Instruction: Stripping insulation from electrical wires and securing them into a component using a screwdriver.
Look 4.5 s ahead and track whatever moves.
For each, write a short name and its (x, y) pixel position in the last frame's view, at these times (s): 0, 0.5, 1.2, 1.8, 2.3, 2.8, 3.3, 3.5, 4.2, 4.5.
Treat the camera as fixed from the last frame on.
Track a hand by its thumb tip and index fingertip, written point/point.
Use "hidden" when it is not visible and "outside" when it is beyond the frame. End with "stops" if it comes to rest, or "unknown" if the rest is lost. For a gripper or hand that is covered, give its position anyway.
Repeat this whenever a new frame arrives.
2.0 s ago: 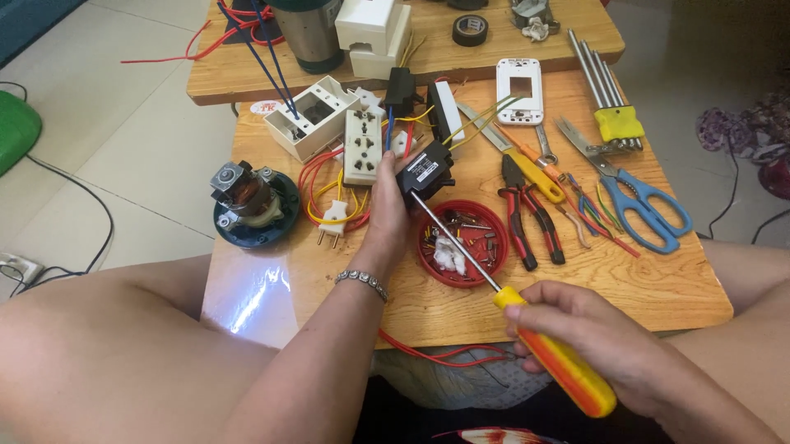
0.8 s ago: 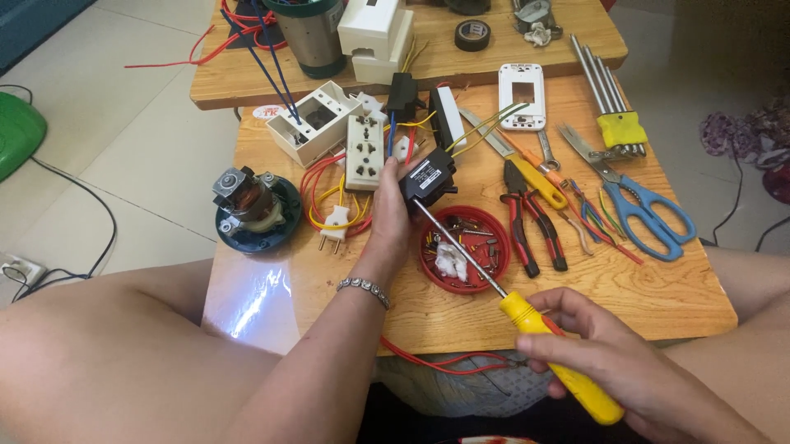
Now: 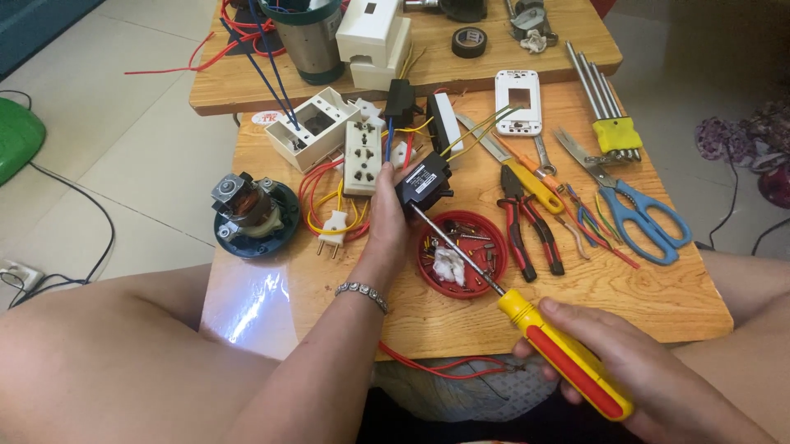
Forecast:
yellow and red screwdriver: (526, 313) (520, 310) (519, 304) (516, 299) (515, 310) (519, 312) (530, 308) (522, 314) (530, 311) (530, 312)
left hand: (382, 166)/(425, 168) (380, 165)/(422, 165) (387, 167)/(408, 173) (389, 170)/(411, 168) (400, 166)/(424, 172) (401, 168)/(426, 177) (401, 167)/(427, 181) (405, 167)/(429, 179) (405, 169)/(428, 188) (406, 172)/(428, 191)
right hand: (551, 303)/(521, 330) (531, 326)/(527, 314) (540, 308)/(523, 313) (534, 303)/(516, 310) (530, 320)/(511, 315) (530, 323)/(517, 324) (562, 297)/(515, 315) (536, 325)/(521, 307) (556, 303)/(516, 323) (552, 302)/(515, 332)

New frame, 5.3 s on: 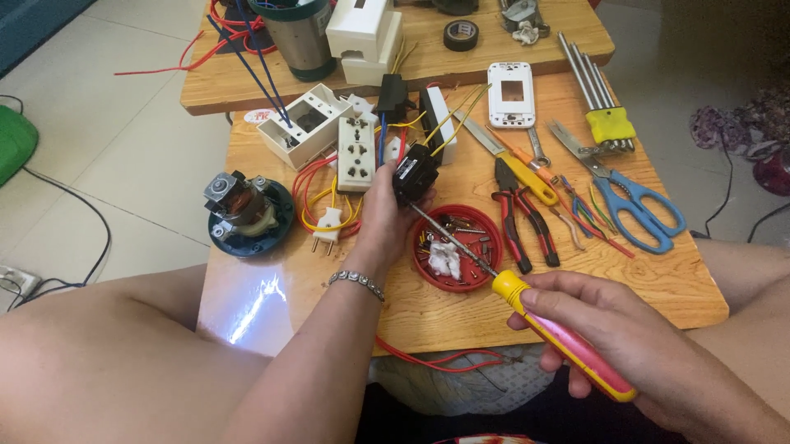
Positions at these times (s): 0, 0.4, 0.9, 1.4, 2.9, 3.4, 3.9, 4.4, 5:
yellow and red screwdriver: (523, 301) (527, 299) (520, 304) (518, 305) (516, 304) (514, 305) (506, 308) (518, 298) (522, 296)
right hand: (534, 295)/(524, 298) (543, 284)/(530, 309) (528, 308)/(510, 304) (525, 308)/(516, 312) (522, 322)/(517, 312) (519, 321)/(512, 312) (517, 315)/(501, 320) (550, 285)/(509, 304) (539, 301)/(521, 299)

